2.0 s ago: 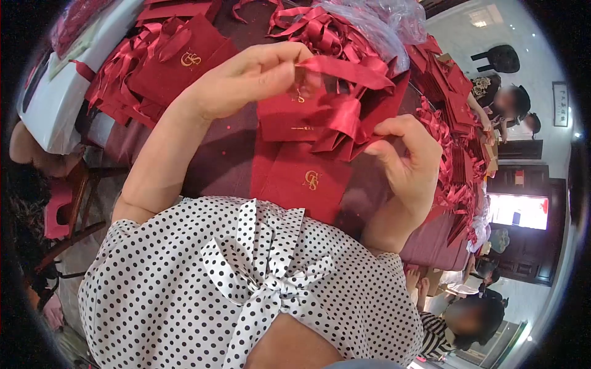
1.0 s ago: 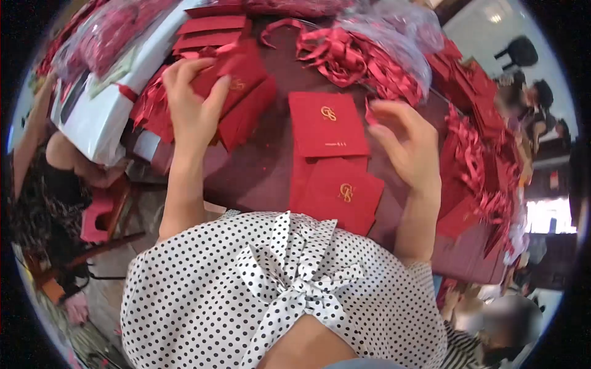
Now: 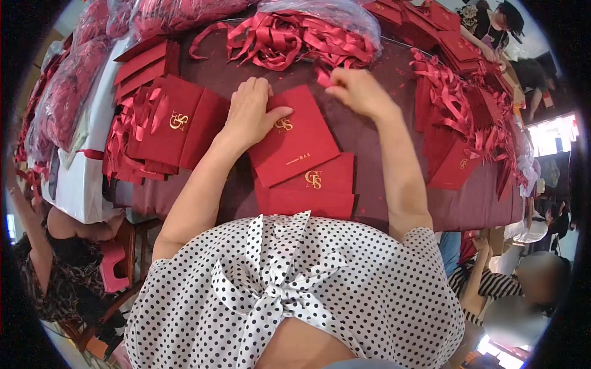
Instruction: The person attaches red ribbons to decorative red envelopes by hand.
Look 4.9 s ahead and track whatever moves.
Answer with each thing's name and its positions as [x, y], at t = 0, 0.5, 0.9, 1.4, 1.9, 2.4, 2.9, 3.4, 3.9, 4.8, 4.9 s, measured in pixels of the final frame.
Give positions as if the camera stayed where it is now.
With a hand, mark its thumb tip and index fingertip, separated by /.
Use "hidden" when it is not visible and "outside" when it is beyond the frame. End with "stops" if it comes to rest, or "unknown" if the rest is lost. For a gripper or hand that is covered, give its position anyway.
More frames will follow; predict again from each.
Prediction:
red paper gift bag with gold logo: [292, 136] [285, 142] [281, 141] [276, 148] [281, 154] [290, 152] [284, 150] [283, 157] [300, 163] [310, 155] [310, 149]
red satin ribbon: [324, 77] [329, 80] [307, 116] [283, 110] [299, 94] [289, 112] [317, 93] [285, 115] [373, 102] [311, 102] [322, 104]
left hand: [283, 108]/[265, 95] [282, 113]/[279, 107] [283, 111]/[279, 106] [282, 112]/[279, 109] [283, 113]/[281, 107] [284, 111]/[280, 108] [276, 105]/[273, 103] [279, 116]/[280, 116] [282, 116]/[284, 117] [281, 125]/[272, 115] [285, 117]/[274, 111]
right hand: [328, 93]/[334, 85] [371, 68]/[364, 39] [303, 98]/[304, 92] [297, 108]/[301, 104] [299, 122]/[297, 117] [296, 110]/[300, 110] [294, 114]/[292, 110] [293, 118]/[296, 107] [294, 126]/[296, 113] [304, 119]/[308, 96] [320, 118]/[322, 84]

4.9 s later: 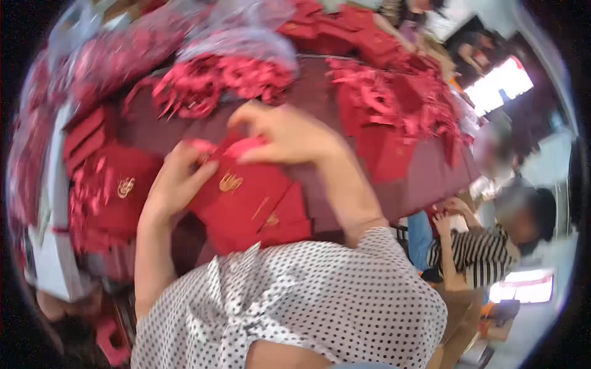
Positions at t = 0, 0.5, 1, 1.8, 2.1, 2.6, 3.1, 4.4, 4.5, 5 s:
red paper gift bag with gold logo: [240, 189] [235, 182] [232, 171] [232, 174] [228, 176] [225, 183] [225, 179] [232, 200] [232, 203] [242, 170]
red satin ribbon: [238, 148] [269, 133] [234, 179] [249, 162] [242, 170] [222, 159] [232, 181] [214, 161] [194, 148] [207, 110]
left hand: [215, 164]/[205, 160] [214, 155]/[194, 164] [219, 171]/[216, 165] [198, 144]/[204, 146] [196, 134]/[204, 143] [207, 146]/[205, 148] [210, 153]/[209, 153] [201, 167]/[201, 171] [175, 141]/[181, 146] [171, 130]/[159, 109]
right hand: [244, 158]/[239, 125] [358, 115]/[344, 108] [233, 166]/[232, 151] [224, 138]/[221, 125] [217, 150]/[221, 150] [217, 164]/[223, 159] [215, 160]/[218, 148] [224, 191]/[231, 178] [228, 198]/[235, 179] [278, 101]/[256, 96]

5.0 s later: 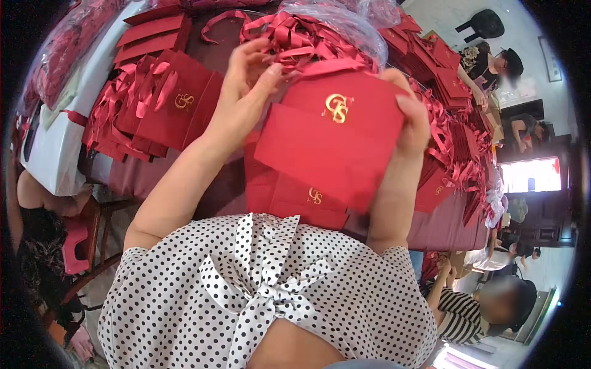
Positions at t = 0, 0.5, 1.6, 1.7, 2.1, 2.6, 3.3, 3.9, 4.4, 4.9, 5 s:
red paper gift bag with gold logo: [332, 138] [292, 148] [292, 166] [292, 165] [297, 158] [298, 155] [296, 158] [292, 164] [290, 166] [303, 146] [303, 146]
red satin ribbon: hidden hidden [380, 86] [370, 103] [348, 151] [319, 116] [310, 119] hidden hidden hidden [305, 105]
left hand: [276, 66]/[267, 40] [277, 100]/[271, 87] [295, 136]/[287, 128] [294, 136]/[287, 128] [297, 129]/[295, 120] [300, 120]/[301, 111] [303, 122]/[300, 119] [292, 113]/[291, 113] [295, 129]/[292, 124] [301, 107]/[294, 85] [304, 127]/[300, 100]
right hand: [399, 98]/[378, 82] [320, 106]/[311, 104] [428, 99]/[430, 79] [426, 104]/[431, 73] [336, 123]/[329, 118] [317, 114]/[317, 110] [315, 122]/[319, 117] [300, 120]/[303, 114] [301, 135]/[312, 120] [324, 110]/[330, 101] [327, 109]/[332, 101]

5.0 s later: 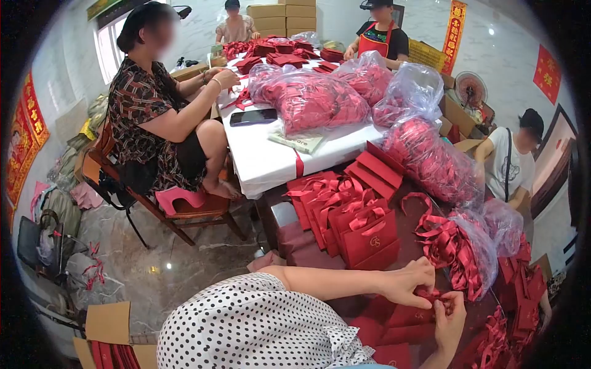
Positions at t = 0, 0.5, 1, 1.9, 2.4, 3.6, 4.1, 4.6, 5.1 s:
red paper gift bag with gold logo: [412, 315] [414, 318] [416, 313] [417, 321] [413, 323] [409, 328] [420, 314] stops
red satin ribbon: [430, 294] [440, 295] [468, 311] [477, 314] [465, 321] [432, 297] [435, 288] stops
left hand: [422, 306]/[430, 290] [420, 306]/[416, 294] [422, 295]/[416, 281] [432, 289]/[417, 290] [432, 290]/[420, 291] [420, 306]/[420, 301] [429, 285]/[426, 288] [430, 285]/[427, 288] [426, 290]/[425, 286]
right hand: [438, 303]/[444, 300] [440, 304]/[447, 296] [484, 346]/[496, 336] [520, 330]/[521, 322] [526, 334]/[533, 317] [431, 309]/[437, 309] [438, 299]/[442, 299] [433, 300]/[434, 299] [431, 300]/[433, 300]

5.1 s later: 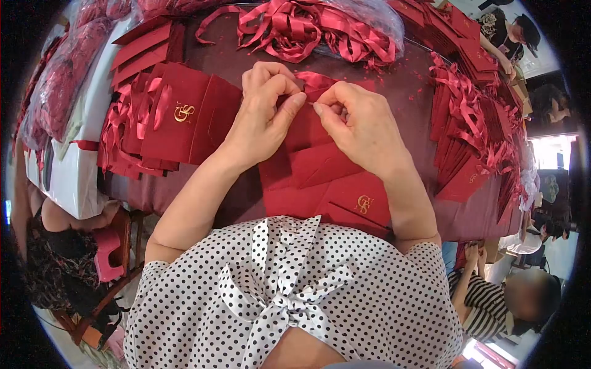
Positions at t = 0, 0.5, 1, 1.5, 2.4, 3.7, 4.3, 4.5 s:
red paper gift bag with gold logo: [321, 138] [319, 122] [306, 128] [307, 137] [323, 139] [314, 140] [190, 80] [200, 94]
red satin ribbon: [316, 83] [308, 69] [304, 76] [299, 91] [307, 101] [313, 78] [168, 81] [180, 82]
left hand: [301, 99]/[294, 96] [300, 102]/[298, 97] [290, 108]/[291, 100] [283, 139]/[278, 132] [296, 134]/[284, 134] [320, 139]/[315, 101] [263, 106]/[259, 101] [261, 109]/[253, 97]
right hand: [321, 106]/[326, 103] [314, 106]/[325, 90] [310, 120]/[319, 106] [307, 137]/[315, 128] [321, 136]/[327, 123] [324, 131]/[325, 108] [299, 168]/[290, 133] [314, 144]/[310, 112]

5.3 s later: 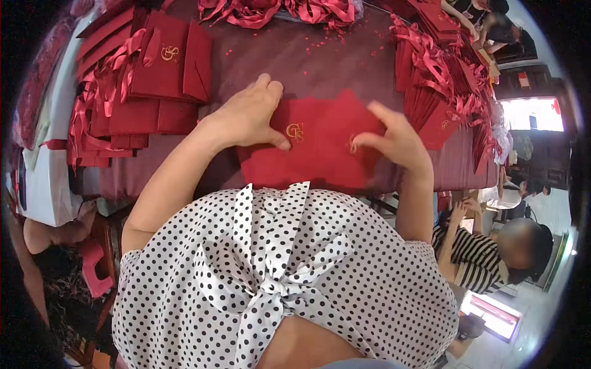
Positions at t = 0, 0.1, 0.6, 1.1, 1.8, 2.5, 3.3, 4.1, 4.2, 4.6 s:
red paper gift bag with gold logo: [342, 140] [335, 122] [295, 88] [284, 111] [286, 114] [276, 115] [280, 106] stops
red paper gift bag with gold logo: [282, 148] [275, 147] [269, 129] [325, 87] stops
red satin ribbon: hidden hidden hidden hidden hidden [342, 34] [314, 88] [274, 67] stops
left hand: [278, 144]/[273, 97] [280, 133]/[271, 95] [284, 79]/[278, 58] [267, 82]/[268, 69] [276, 89]/[261, 77] [269, 90]/[257, 81] [268, 78]/[268, 71] [269, 74]/[265, 70] [267, 76]/[262, 71] [267, 68]/[261, 64]
right hand: [357, 138]/[356, 119] [354, 115]/[358, 92] [299, 64]/[297, 40] [293, 71]/[298, 58] [291, 20]/[284, 18] [420, 5]/outside [291, 66]/[294, 66] [282, 64]/[288, 64] stops

